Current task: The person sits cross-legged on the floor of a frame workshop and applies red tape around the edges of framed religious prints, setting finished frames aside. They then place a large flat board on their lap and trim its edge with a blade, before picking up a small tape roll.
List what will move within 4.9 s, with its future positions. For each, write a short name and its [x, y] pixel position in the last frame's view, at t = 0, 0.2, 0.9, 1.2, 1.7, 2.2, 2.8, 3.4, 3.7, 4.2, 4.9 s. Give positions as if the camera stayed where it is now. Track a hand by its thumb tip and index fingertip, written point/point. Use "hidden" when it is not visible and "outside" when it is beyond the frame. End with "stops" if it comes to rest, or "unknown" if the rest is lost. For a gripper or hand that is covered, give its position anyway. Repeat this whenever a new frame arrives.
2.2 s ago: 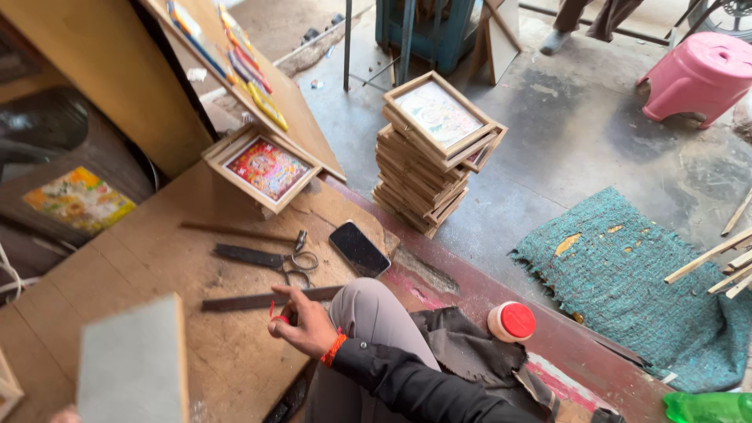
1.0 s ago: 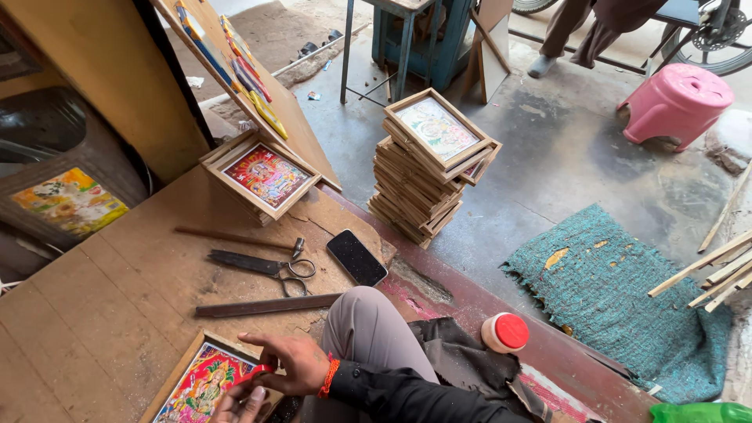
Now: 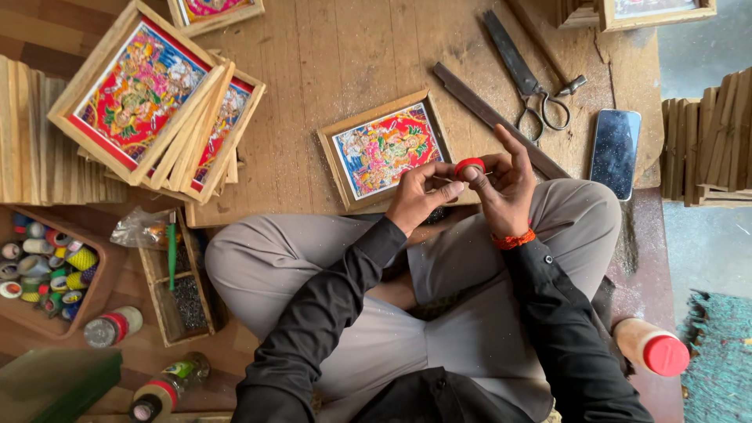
wood-framed colorful religious print: [388, 150] [388, 150] [387, 152] [386, 150] [386, 148] [384, 148] [385, 142] [377, 148] [384, 144] [384, 149] [372, 150]
small red tape roll: [470, 168] [463, 168] [457, 188] [457, 186] [457, 183] [456, 180] [457, 182] [456, 179] [455, 179] [459, 192] [453, 181]
left hand: [460, 185]/[462, 174] [449, 180]/[453, 170] [423, 100]/[419, 100] [420, 99]/[419, 102] [420, 101]/[422, 92] [408, 126]/[422, 108] [430, 167]/[440, 164] [417, 142]/[428, 125] [435, 182]/[440, 167] [433, 187]/[441, 163] [434, 169]/[434, 157]
right hand: [466, 169]/[498, 126] [461, 173]/[492, 131] [451, 183]/[452, 174] [452, 185]/[447, 165] [449, 185]/[445, 163] [448, 188]/[452, 151] [450, 193]/[457, 161] [456, 195]/[456, 152] [453, 198]/[454, 154] [479, 183]/[478, 169] [444, 165]/[446, 161]

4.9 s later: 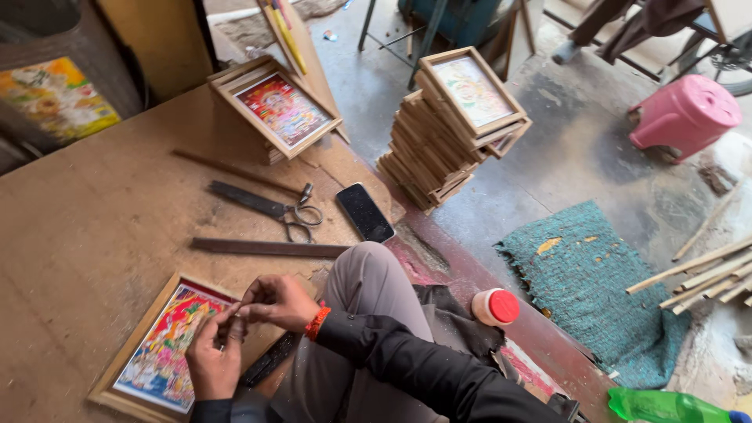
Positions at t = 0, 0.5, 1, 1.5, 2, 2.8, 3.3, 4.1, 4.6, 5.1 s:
wood-framed colorful religious print: [168, 347] [171, 341] [169, 343] [171, 341] [181, 316] [208, 327] [195, 326] [203, 319] [202, 320] [209, 322]
small red tape roll: [266, 313] [256, 310] [257, 313] [272, 311] [290, 270] [283, 282] [269, 291] [269, 300] [269, 305] [275, 305]
left hand: [241, 317]/[237, 307] [222, 331]/[221, 322] [226, 328]/[226, 324] [209, 325]/[205, 327] [159, 350]/[152, 344] [257, 341]/[241, 333] [272, 304]/[264, 293] [215, 267]/[209, 271] [212, 267]/[208, 269] [201, 275]/[209, 264]
right hand: [242, 310]/[245, 304] [254, 320]/[248, 293] [256, 324]/[237, 298] [261, 313]/[252, 274] [287, 269]/[285, 243] [279, 278]/[276, 247] [266, 295]/[263, 261] [273, 311]/[263, 302] [272, 311]/[259, 298] [270, 317]/[255, 281]

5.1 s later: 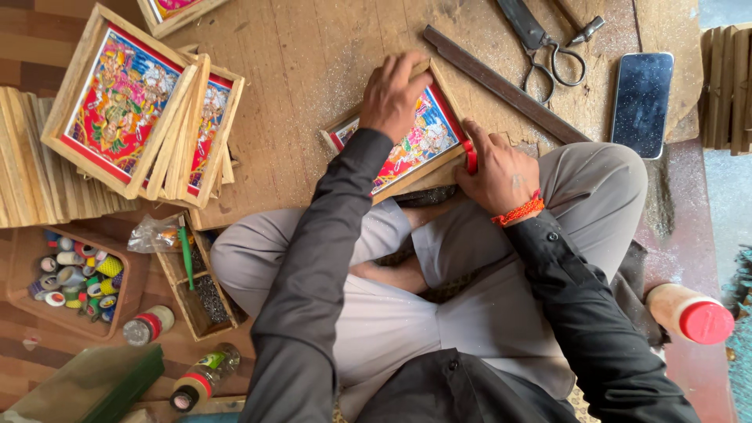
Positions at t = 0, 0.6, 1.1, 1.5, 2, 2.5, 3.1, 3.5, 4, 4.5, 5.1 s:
wood-framed colorful religious print: [397, 132] [397, 132] [399, 133] [398, 135] [389, 132] [391, 132] [388, 133] [386, 136] [379, 123] [103, 106] hidden
small red tape roll: [470, 157] [471, 157] [472, 152] [473, 151] [472, 150] [474, 159] hidden hidden hidden [482, 134] [482, 134]
left hand: [412, 78]/[427, 69] [440, 139]/[454, 141] [402, 111]/[401, 89] [373, 145]/[378, 144] [439, 146]/[445, 134] [446, 145]/[450, 135] [426, 131]/[420, 121] [425, 177]/[420, 168] [405, 171]/[409, 159] [179, 131]/[165, 117] [287, 131]/[280, 108]
right hand: [459, 166]/[467, 119] [461, 172]/[463, 118] [465, 168]/[467, 116] [461, 168]/[463, 118] [466, 164]/[462, 118] [471, 169]/[463, 118] [489, 155]/[472, 129] [464, 168]/[457, 141] [479, 164]/[454, 124] [468, 156]/[477, 100] outside

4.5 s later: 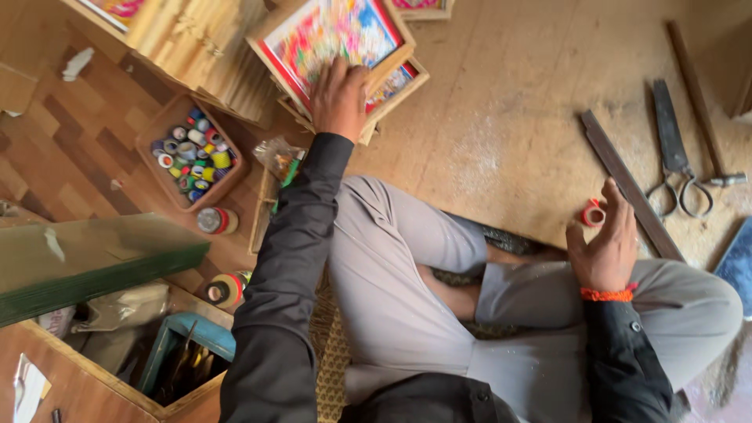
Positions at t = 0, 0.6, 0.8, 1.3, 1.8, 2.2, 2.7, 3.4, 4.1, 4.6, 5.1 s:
wood-framed colorful religious print: [333, 45] hidden hidden hidden hidden hidden hidden hidden [355, 72] stops
left hand: [370, 88]/[370, 73] [427, 134]/[432, 114] [437, 130]/[436, 123] [445, 141]/[443, 134] [438, 142]/[434, 135] [432, 144]/[428, 138] [427, 143]/[426, 136] [425, 143]/[422, 138] [429, 147]/[426, 141] [430, 154]/[429, 149] [432, 159]/[430, 152]
right hand: [575, 226]/[612, 184] outside unknown

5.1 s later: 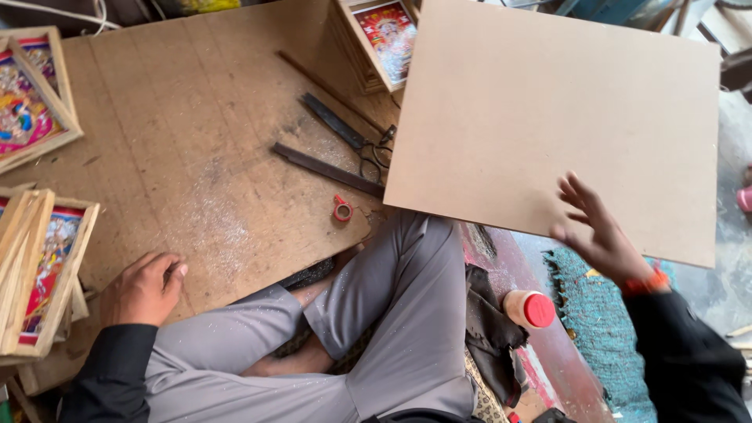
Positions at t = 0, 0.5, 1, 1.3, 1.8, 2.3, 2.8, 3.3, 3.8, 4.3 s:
right hand: [557, 233]/[574, 176] [533, 65]/[571, 20] [535, 87]/[574, 39] [516, 255]/[539, 212] [516, 265]/[546, 219] [513, 264]/[542, 218] [514, 266]/[540, 219] [513, 262]/[528, 233] [444, 308]/[447, 315] [427, 297]/[423, 317]

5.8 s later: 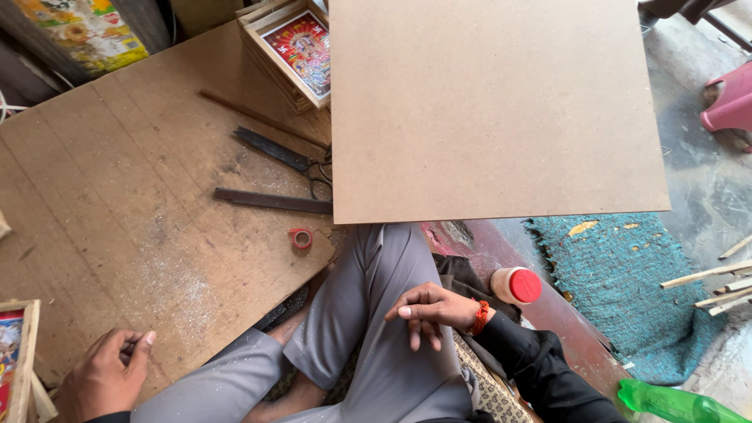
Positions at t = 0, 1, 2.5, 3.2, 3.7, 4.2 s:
large flat tan board: [491, 96] [491, 96] [484, 118] [484, 112] [484, 112] [487, 105]
right hand: [403, 309]/[389, 320] [411, 304]/[393, 306] [445, 218]/[444, 216] [457, 211]/[441, 218] [457, 210]/[441, 220] [452, 224]/[441, 232]

